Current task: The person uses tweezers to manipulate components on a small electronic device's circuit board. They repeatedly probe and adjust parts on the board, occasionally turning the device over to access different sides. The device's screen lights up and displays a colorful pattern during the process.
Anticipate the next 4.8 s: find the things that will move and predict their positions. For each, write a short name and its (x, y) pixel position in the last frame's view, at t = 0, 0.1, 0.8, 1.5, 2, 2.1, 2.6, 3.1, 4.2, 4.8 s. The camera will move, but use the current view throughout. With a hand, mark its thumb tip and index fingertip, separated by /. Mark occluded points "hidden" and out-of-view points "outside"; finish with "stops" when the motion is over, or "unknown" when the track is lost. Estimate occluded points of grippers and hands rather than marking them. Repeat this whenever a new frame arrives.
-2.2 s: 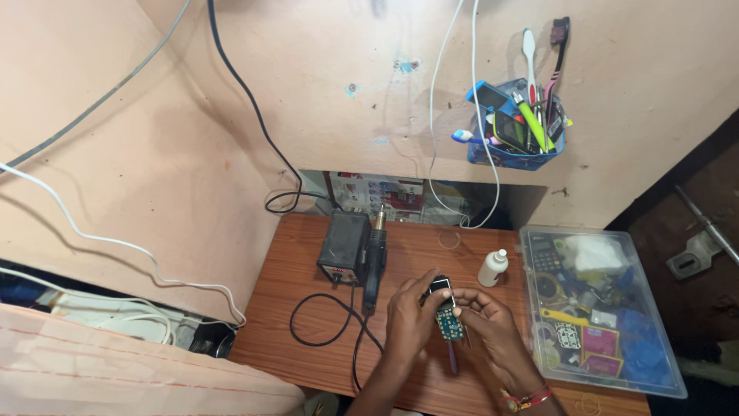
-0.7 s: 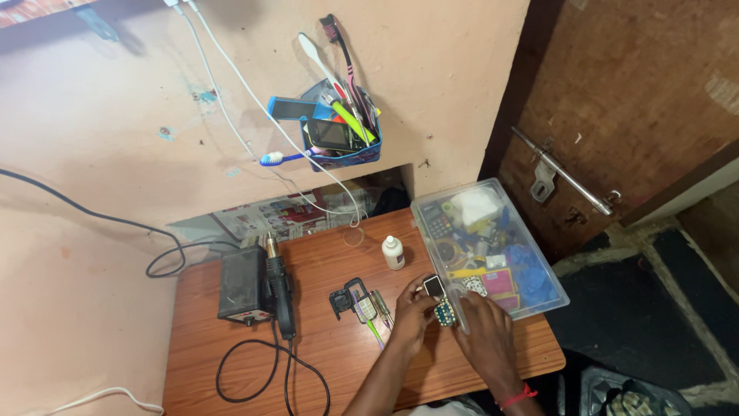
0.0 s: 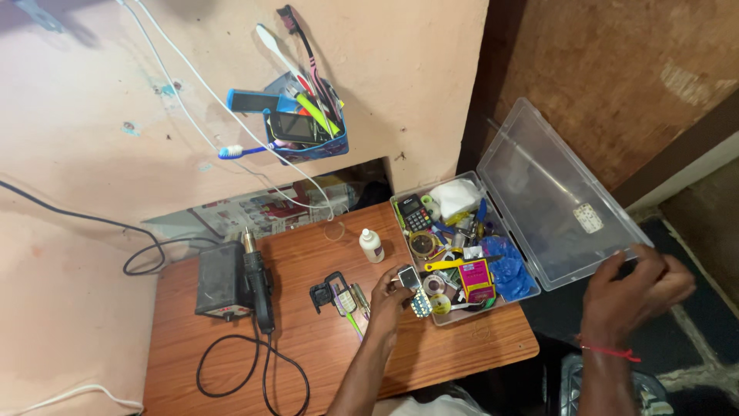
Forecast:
small phone circuit board with screen: (415, 291) (420, 293) (426, 296) (423, 300) (405, 304) (395, 304) (359, 305) (341, 306) (316, 304) (313, 300)
clear plastic toolbox lid: (557, 196) (564, 197) (448, 253) stops
metal tweezers: hidden hidden hidden (502, 259) (460, 285) (456, 285) (428, 321) (403, 330) (380, 321) (377, 314)
left hand: (412, 290)/(406, 265) (415, 292)/(409, 267) (423, 296)/(417, 271) (419, 297)/(415, 268) (402, 305)/(394, 270) (393, 305)/(383, 270) (357, 306)/(344, 269) (338, 308)/(322, 272) (313, 304)/(295, 271) (310, 301)/(293, 269)
right hand: (621, 266)/(633, 264) (614, 269)/(622, 267) (480, 313)/(476, 310) (510, 287)/(512, 281) (466, 288)/(457, 283) (453, 295)/(448, 284) (408, 319)/(415, 308) (382, 324)/(389, 316) (359, 317)/(362, 307) (356, 311)/(360, 302)

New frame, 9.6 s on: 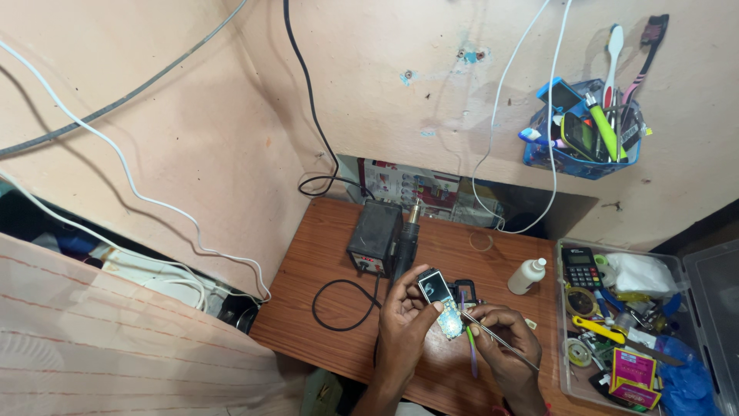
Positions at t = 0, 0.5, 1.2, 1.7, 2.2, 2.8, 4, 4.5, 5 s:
small phone circuit board with screen: (441, 303) (441, 303) (442, 303) (442, 303) (450, 305) (458, 306) (465, 320) stops
metal tweezers: (499, 340) (499, 340) (499, 340) (499, 340) (510, 329) (486, 337) (513, 332) (514, 331) (513, 326)
left hand: (441, 305)/(426, 268) (441, 305)/(426, 267) (441, 306)/(427, 269) (442, 305)/(428, 267) (449, 307)/(435, 268) (466, 309)/(442, 268) (453, 313)/(465, 280) (461, 315)/(467, 282) (460, 313)/(469, 280)
right hand: (475, 330)/(483, 322) (475, 330)/(483, 322) (476, 329)/(483, 322) (476, 330)/(483, 323) (486, 313)/(478, 299) (464, 326)/(471, 303) (483, 337)/(473, 304) (483, 322)/(475, 306) (489, 310)/(479, 299)

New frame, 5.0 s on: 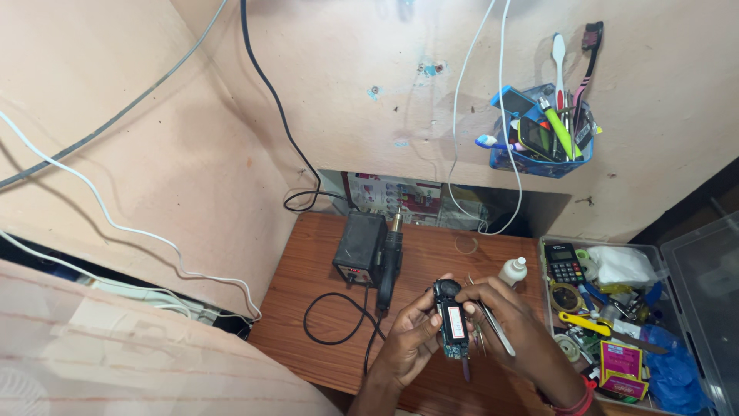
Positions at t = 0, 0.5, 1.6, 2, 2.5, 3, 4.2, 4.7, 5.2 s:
small phone circuit board with screen: (453, 319) (456, 322) (460, 324) (462, 324) (470, 308) (473, 316) (460, 316) (452, 311) (446, 310)
metal tweezers: (493, 321) (492, 323) (495, 326) (498, 327) (507, 325) (512, 322) (502, 320) (521, 336) (509, 343)
left hand: (442, 313)/(451, 280) (447, 318)/(452, 282) (453, 322)/(455, 282) (463, 325)/(457, 284) (470, 322)/(462, 272) (482, 323)/(467, 271) (458, 319)/(453, 297) (450, 314)/(445, 297) (445, 314)/(440, 300)
right hand: (469, 308)/(460, 298) (468, 305)/(461, 306) (462, 325)/(466, 310) (466, 327)/(471, 314) (472, 315)/(476, 309) (485, 302)/(481, 300) (474, 305)/(467, 306) (498, 322)/(495, 303) (477, 340)/(478, 322)

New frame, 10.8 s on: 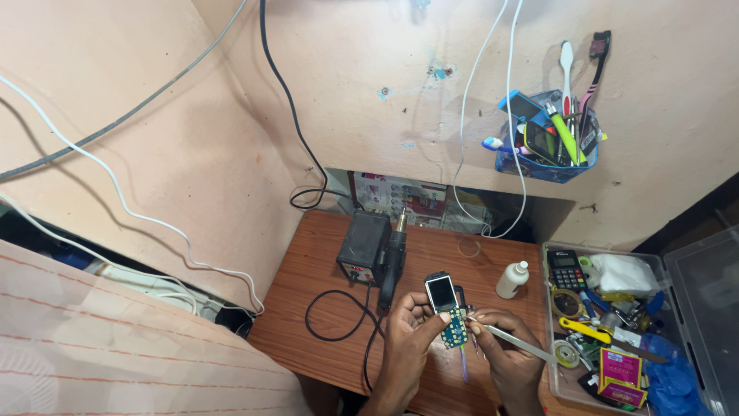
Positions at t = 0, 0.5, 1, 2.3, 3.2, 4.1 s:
small phone circuit board with screen: (447, 310) (443, 312) (439, 312) (434, 312) stops
metal tweezers: (510, 340) (530, 344) (513, 333) (497, 344) (495, 341) (492, 339)
left hand: (446, 313)/(441, 302) (445, 317)/(438, 304) (439, 316)/(434, 302) (434, 314)/(430, 302) stops
right hand: (478, 329)/(481, 320) (492, 331)/(492, 323) (483, 333)/(480, 326) (465, 333)/(464, 323) (461, 329)/(462, 319) (459, 327)/(458, 318)

